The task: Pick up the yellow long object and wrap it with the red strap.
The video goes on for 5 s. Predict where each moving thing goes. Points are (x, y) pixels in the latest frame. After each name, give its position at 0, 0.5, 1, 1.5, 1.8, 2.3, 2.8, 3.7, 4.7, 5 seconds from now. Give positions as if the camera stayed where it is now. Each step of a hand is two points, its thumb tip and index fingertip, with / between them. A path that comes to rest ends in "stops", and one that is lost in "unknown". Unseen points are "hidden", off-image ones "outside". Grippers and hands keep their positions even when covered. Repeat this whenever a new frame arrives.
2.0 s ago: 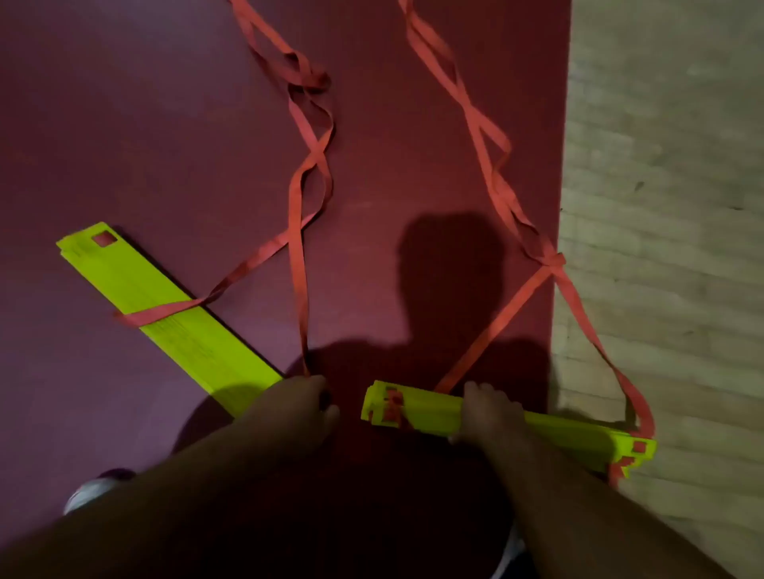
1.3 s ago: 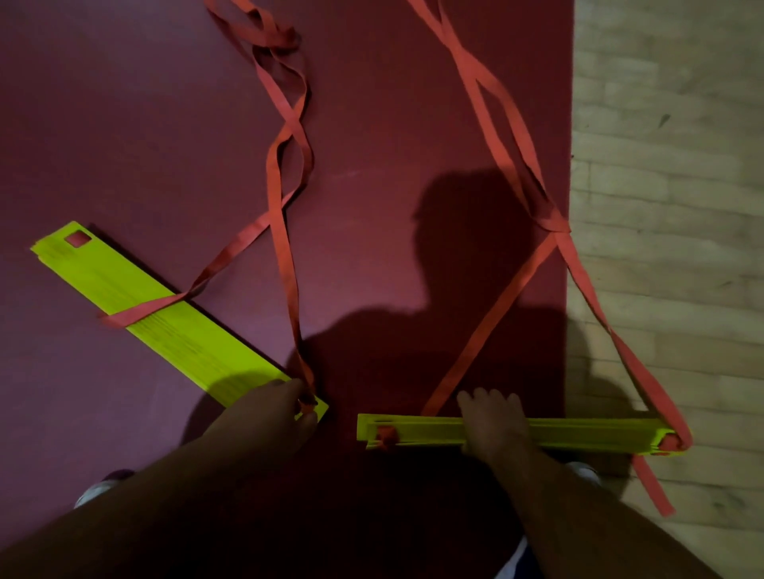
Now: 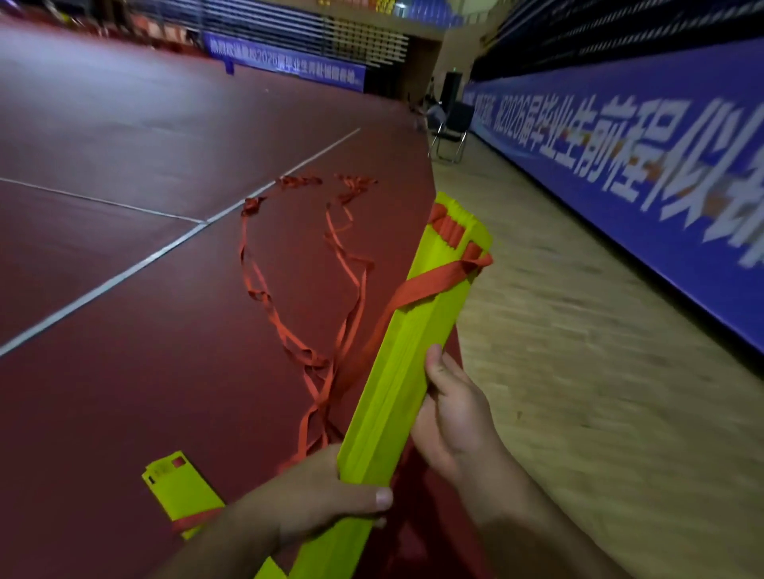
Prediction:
bundle of yellow slats: (392, 388) (464, 383) (476, 391) (432, 381) (412, 392) (422, 405) (429, 416) (476, 402) (430, 412) (426, 431)
long red strap: (352, 316) (352, 316) (352, 316) (352, 316) (352, 316) (345, 424) (355, 433) (361, 437) (355, 398) (355, 398)
left hand: (393, 508)/(385, 486) (446, 536)/(420, 472) unknown
right hand: (426, 349)/(403, 342) (418, 397)/(425, 403) (458, 431)/(430, 408) (394, 394)/(407, 406) (391, 382)/(397, 382) (392, 400)/(408, 391) (435, 364)/(425, 368) (464, 378)/(475, 376) (431, 371)/(427, 375) (409, 406)/(417, 394)

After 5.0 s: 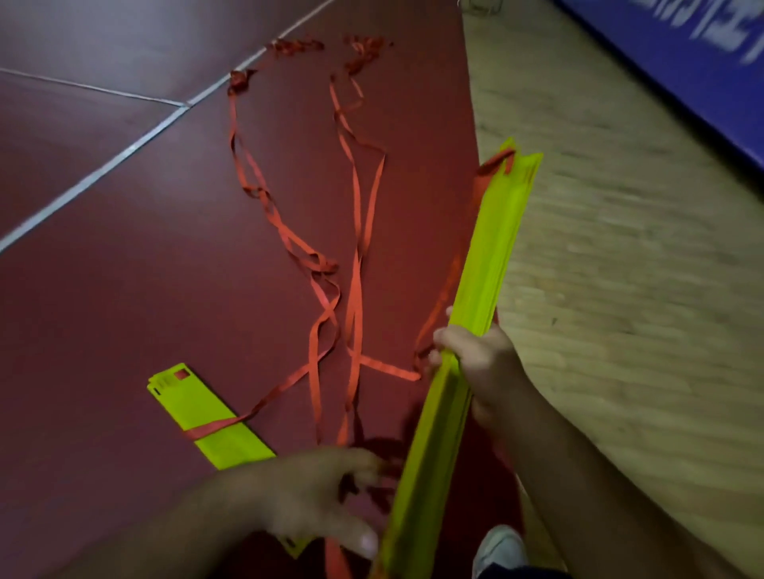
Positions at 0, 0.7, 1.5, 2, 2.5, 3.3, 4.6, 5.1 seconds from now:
bundle of yellow slats: (456, 364) (374, 380) (497, 324) (494, 328) (505, 330) (456, 382) (444, 366) (430, 355)
long red strap: (356, 316) (261, 316) (360, 377) (365, 408) (363, 416) (366, 397) stops
left hand: (380, 536)/(383, 484) (269, 292)/(252, 315) (366, 458)/(367, 444) (384, 547)/(381, 503) (343, 496)/(370, 474) (375, 428)/(374, 417) (372, 408)/(362, 419) (377, 407)/(365, 435)
right hand: (432, 332)/(444, 314) (368, 439)/(357, 407) (465, 322)/(473, 295) (466, 313)/(469, 305) (475, 322)/(489, 306) (438, 322)/(434, 327) (446, 306)/(441, 296) (454, 303)/(434, 300)

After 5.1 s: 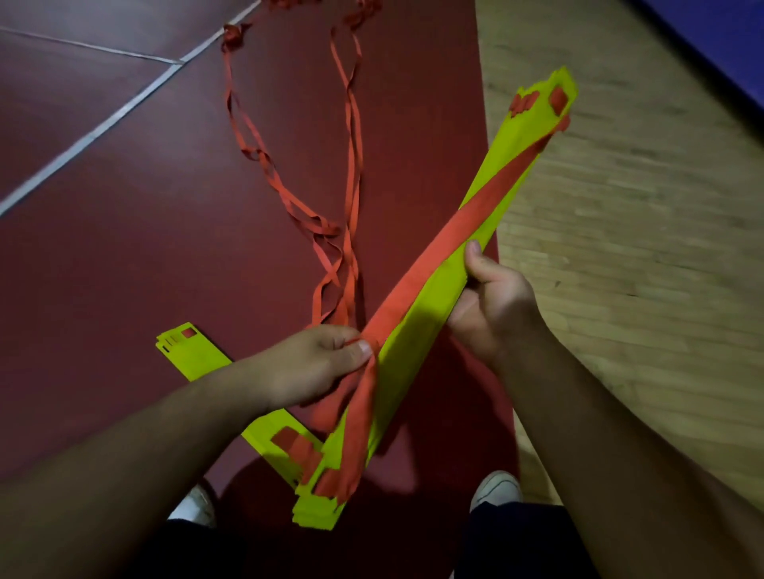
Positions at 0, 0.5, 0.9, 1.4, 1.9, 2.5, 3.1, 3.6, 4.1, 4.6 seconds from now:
bundle of yellow slats: (432, 298) (438, 325) (444, 321) (429, 344) (435, 330) (441, 338) (435, 342) (363, 275) (320, 228) (334, 274)
long red strap: (372, 334) (401, 349) (396, 361) (400, 362) (390, 347) (391, 356) (411, 372) (357, 296) (326, 258) (324, 257)
left hand: (379, 344)/(368, 372) (404, 380)/(387, 379) (412, 414)/(400, 405) (418, 423)/(401, 413) (395, 362)/(373, 383) (396, 374)/(377, 402) (435, 403)/(435, 416) (399, 313)/(372, 327) (349, 268)/(334, 269) (319, 250)/(294, 292)
right hand: (457, 246)/(436, 243) (459, 230)/(433, 248) (459, 254)/(445, 246) (420, 267)/(430, 266) (414, 251)/(420, 267) (418, 258)/(426, 267) (474, 230)/(441, 259) (422, 270)/(405, 301) (370, 358)/(379, 340) (388, 374)/(362, 357)

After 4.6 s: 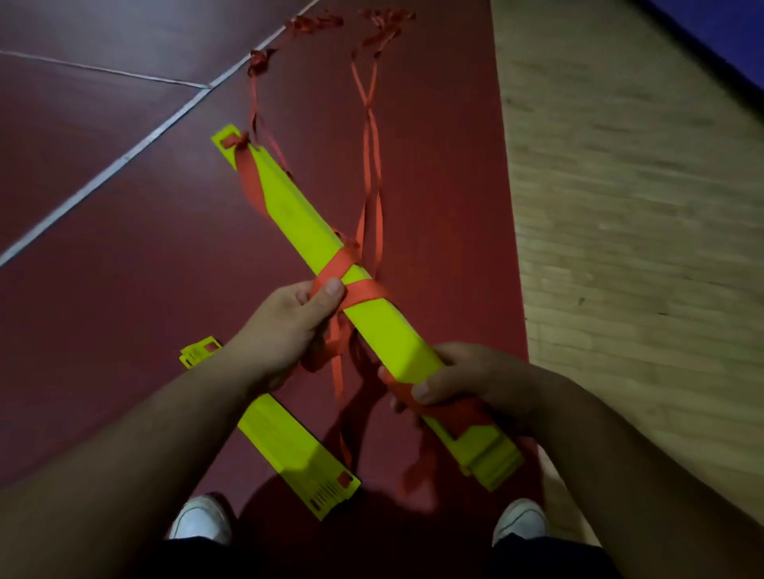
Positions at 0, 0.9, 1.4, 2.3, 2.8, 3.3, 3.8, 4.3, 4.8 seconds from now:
bundle of yellow slats: (358, 298) (367, 256) (363, 282) (378, 281) (362, 267) (364, 262) (356, 251) (335, 248) (325, 245)
long red strap: (349, 281) (363, 258) (355, 270) (366, 261) (362, 263) (362, 256) (356, 254) (336, 248) (332, 249)
left hand: (344, 274)/(318, 315) (341, 262)/(338, 283) (346, 272)/(350, 295) (360, 285)/(372, 307) (360, 288)/(365, 298) (364, 291)/(373, 302) (381, 287)/(341, 303) (330, 276)/(331, 291) (353, 264)/(329, 283)
right hand: (413, 403)/(385, 381) (417, 399)/(396, 373) (397, 374)/(400, 336) (422, 396)/(366, 380) (389, 381)/(410, 356) (424, 417)/(379, 385) (406, 371)/(430, 347) (393, 421)/(385, 387) (401, 384)/(396, 346)

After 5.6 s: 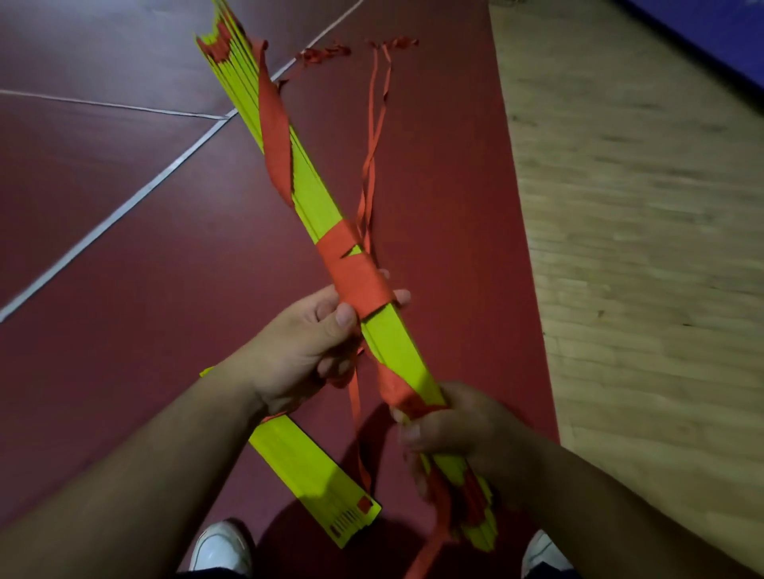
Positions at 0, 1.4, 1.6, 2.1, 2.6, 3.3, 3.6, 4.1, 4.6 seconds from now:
bundle of yellow slats: (356, 275) (333, 277) (338, 271) (358, 257) (332, 275) (348, 270) (329, 288) (488, 364) (511, 398)
long red strap: (355, 272) (333, 275) (340, 273) (358, 257) (335, 275) (350, 273) (342, 306) (475, 415) (495, 444)
left hand: (357, 305)/(394, 289) (373, 312)/(340, 318) (387, 300)/(354, 297) (360, 299)/(354, 290) (383, 306)/(367, 318) (370, 324)/(389, 289) (389, 349)/(356, 354) (488, 504)/(477, 450) (479, 516)/(491, 462)
right hand: (407, 452)/(394, 430) (399, 407)/(403, 380) (383, 414)/(416, 345) (402, 427)/(420, 419) (406, 424)/(401, 375) (395, 448)/(386, 415) (489, 281)/(468, 313) (458, 286)/(466, 297) (516, 272)/(506, 290)

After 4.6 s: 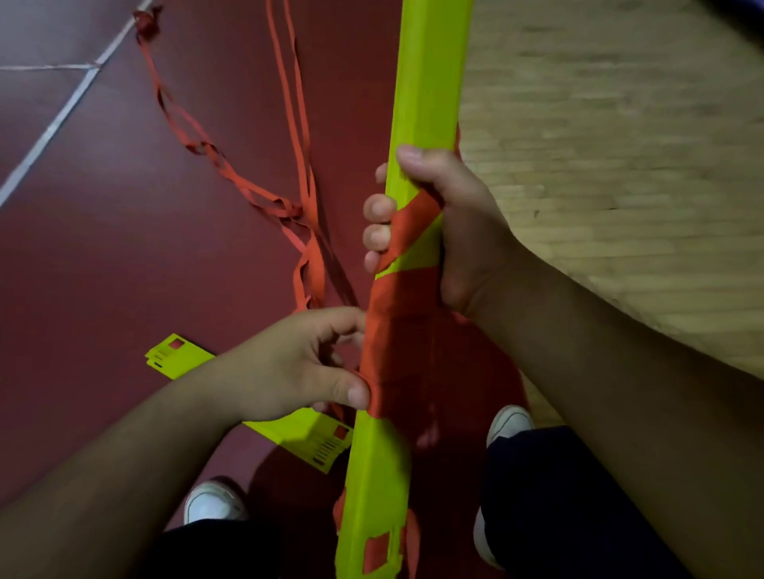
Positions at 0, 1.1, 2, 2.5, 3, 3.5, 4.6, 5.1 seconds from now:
bundle of yellow slats: (406, 286) (400, 290) (415, 278) (424, 279) (399, 261) (404, 268) (404, 270) (405, 279)
long red strap: (400, 334) (390, 355) (404, 331) (417, 344) (382, 303) (393, 316) (394, 326) (396, 332)
left hand: (388, 401)/(401, 353) (380, 418)/(386, 380) (375, 403)/(387, 346) (382, 420)/(401, 388) (391, 366)/(346, 338) (375, 401)/(380, 354) (366, 394)/(371, 339) (387, 404)/(404, 386)
right hand: (390, 153)/(385, 177) (388, 209)/(370, 182) (389, 209)/(401, 205) (418, 198)/(383, 167) (379, 179)/(388, 210) (386, 212)/(388, 206) (364, 214)/(381, 208) (387, 184)/(379, 191)

